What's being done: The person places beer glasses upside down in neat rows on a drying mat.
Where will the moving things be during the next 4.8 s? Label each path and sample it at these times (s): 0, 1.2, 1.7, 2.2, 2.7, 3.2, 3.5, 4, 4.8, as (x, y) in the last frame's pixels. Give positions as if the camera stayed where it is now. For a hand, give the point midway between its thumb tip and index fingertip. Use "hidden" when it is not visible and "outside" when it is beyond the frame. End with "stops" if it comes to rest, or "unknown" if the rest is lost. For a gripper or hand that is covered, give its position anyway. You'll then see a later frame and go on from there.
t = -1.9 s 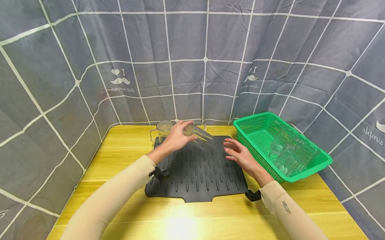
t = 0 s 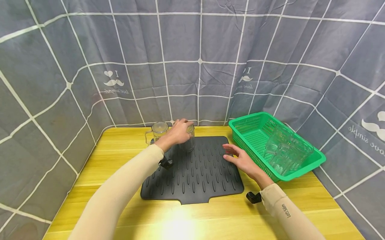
left hand: (191, 128) (191, 130) (191, 131) (188, 135) (189, 146) (190, 161) (191, 169) (189, 178) (187, 180)
right hand: (221, 151) (223, 147) (224, 145) (224, 143) (225, 140) (228, 137) (230, 135) (237, 131) (253, 125)

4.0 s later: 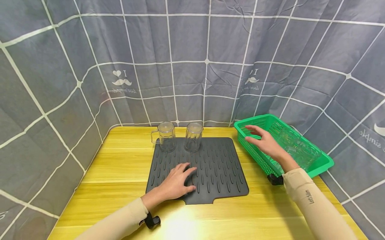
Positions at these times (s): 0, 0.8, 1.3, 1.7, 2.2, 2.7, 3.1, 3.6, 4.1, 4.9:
clear glass beer mug: (284, 141) (284, 141) (284, 141) (284, 141) (284, 141) (284, 141) (281, 143) (281, 142) (279, 141) (273, 133)
right hand: (243, 132) (259, 126) (268, 123) (273, 123) (277, 125) (280, 126) (280, 131) (280, 132) (278, 127) (274, 119)

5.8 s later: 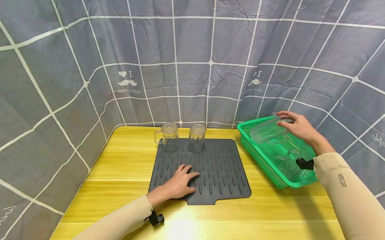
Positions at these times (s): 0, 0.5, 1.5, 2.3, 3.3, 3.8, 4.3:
clear glass beer mug: (268, 131) (263, 131) (254, 137) (245, 143) (233, 154) (227, 157) (224, 158)
right hand: (275, 118) (271, 119) (264, 125) (256, 131) (244, 142) (239, 145) (236, 147)

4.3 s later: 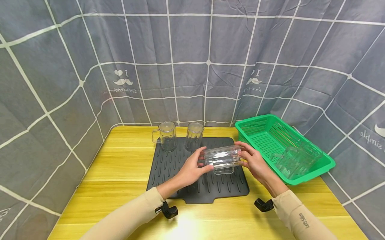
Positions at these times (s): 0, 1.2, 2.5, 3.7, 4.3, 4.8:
clear glass beer mug: (222, 157) (224, 151) (224, 137) stops
left hand: (208, 156) (216, 145) (223, 129) stops
right hand: (234, 146) (240, 147) (241, 155) (265, 136) (273, 135) (276, 142)

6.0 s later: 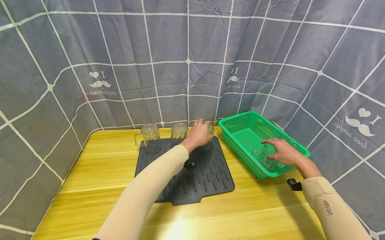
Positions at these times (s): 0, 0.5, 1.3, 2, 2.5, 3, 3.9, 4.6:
clear glass beer mug: (267, 155) (267, 156) (267, 156) (266, 157) (266, 157) (265, 155) (263, 145) (257, 139)
left hand: (210, 128) (211, 128) (210, 137) (209, 156) (203, 169) (195, 177) (191, 181) (191, 181)
right hand: (262, 151) (262, 151) (260, 151) (259, 151) (259, 150) (261, 149) (263, 137) (262, 128)

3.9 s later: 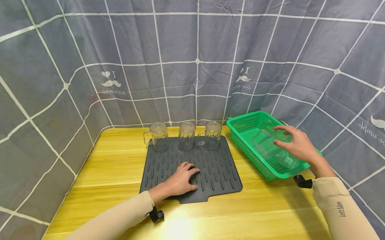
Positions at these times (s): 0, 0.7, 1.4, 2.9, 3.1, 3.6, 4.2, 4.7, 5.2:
clear glass beer mug: (272, 143) (266, 135) (254, 138) (230, 151) (229, 153) (223, 156) (215, 160) (213, 162) (211, 163)
right hand: (272, 135) (272, 126) (263, 129) (242, 142) (240, 143) (233, 147) (226, 151) (223, 153) (222, 154)

